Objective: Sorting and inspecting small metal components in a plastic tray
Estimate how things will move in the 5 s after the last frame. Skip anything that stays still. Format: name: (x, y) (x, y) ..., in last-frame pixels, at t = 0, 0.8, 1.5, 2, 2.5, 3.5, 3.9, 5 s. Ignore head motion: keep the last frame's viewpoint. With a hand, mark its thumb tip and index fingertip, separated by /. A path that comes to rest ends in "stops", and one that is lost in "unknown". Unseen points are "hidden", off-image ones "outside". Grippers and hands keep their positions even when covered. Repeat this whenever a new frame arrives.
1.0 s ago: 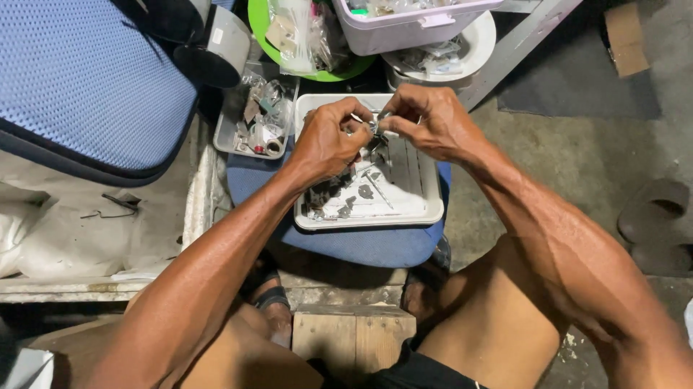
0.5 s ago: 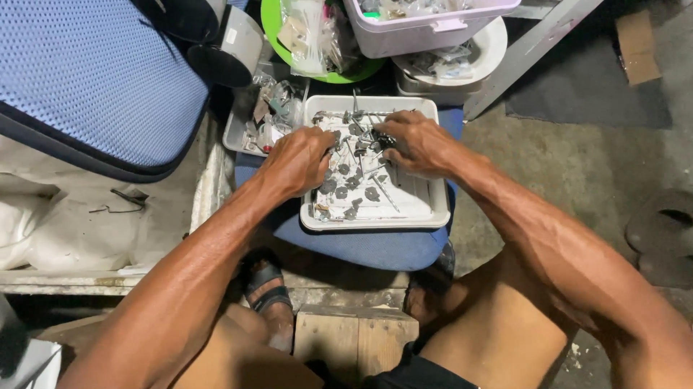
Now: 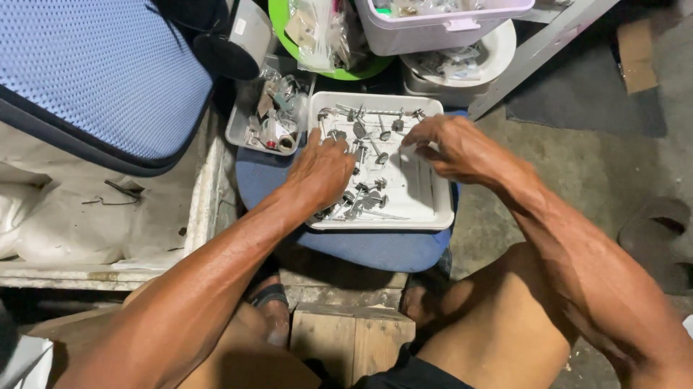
bunch of metal roofing nails: hidden hidden hidden hidden hidden (388, 142) (390, 122) (365, 131)
metal roofing nail: hidden (404, 124) (385, 122) (415, 113) (421, 115) hidden hidden hidden
left hand: (337, 170)/(346, 170) (369, 141)/(380, 128) (374, 127)/(378, 127) (379, 131)/(375, 131) (360, 136)/(359, 134) (380, 134)/(385, 131) (378, 115)/(385, 111) (355, 116)/(355, 118)
right hand: (416, 154)/(404, 150) (416, 139)/(409, 134) (397, 123)/(389, 121) (430, 115)/(429, 116) (426, 134)/(426, 137) (400, 142)/(400, 139) (399, 125)/(400, 104) (378, 143)/(372, 129)

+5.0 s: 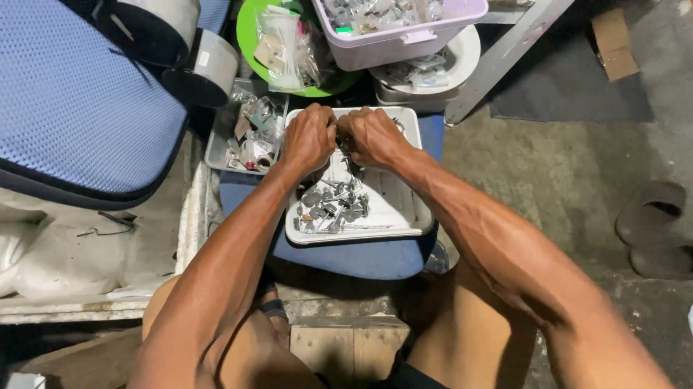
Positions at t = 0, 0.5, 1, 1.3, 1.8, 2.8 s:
bunch of metal roofing nails: (342, 140) (341, 141) (346, 147) (348, 148) (351, 138) (365, 151)
left hand: (330, 127)/(331, 128) (317, 126)/(324, 122) (325, 132)/(333, 126) (328, 134)/(337, 127) (335, 129)/(346, 122) (353, 147)/(356, 150)
right hand: (356, 151)/(349, 138) (351, 144)/(339, 141) (355, 145)/(342, 144) (358, 143)/(345, 142) (362, 133)/(358, 124) (378, 142)/(367, 145)

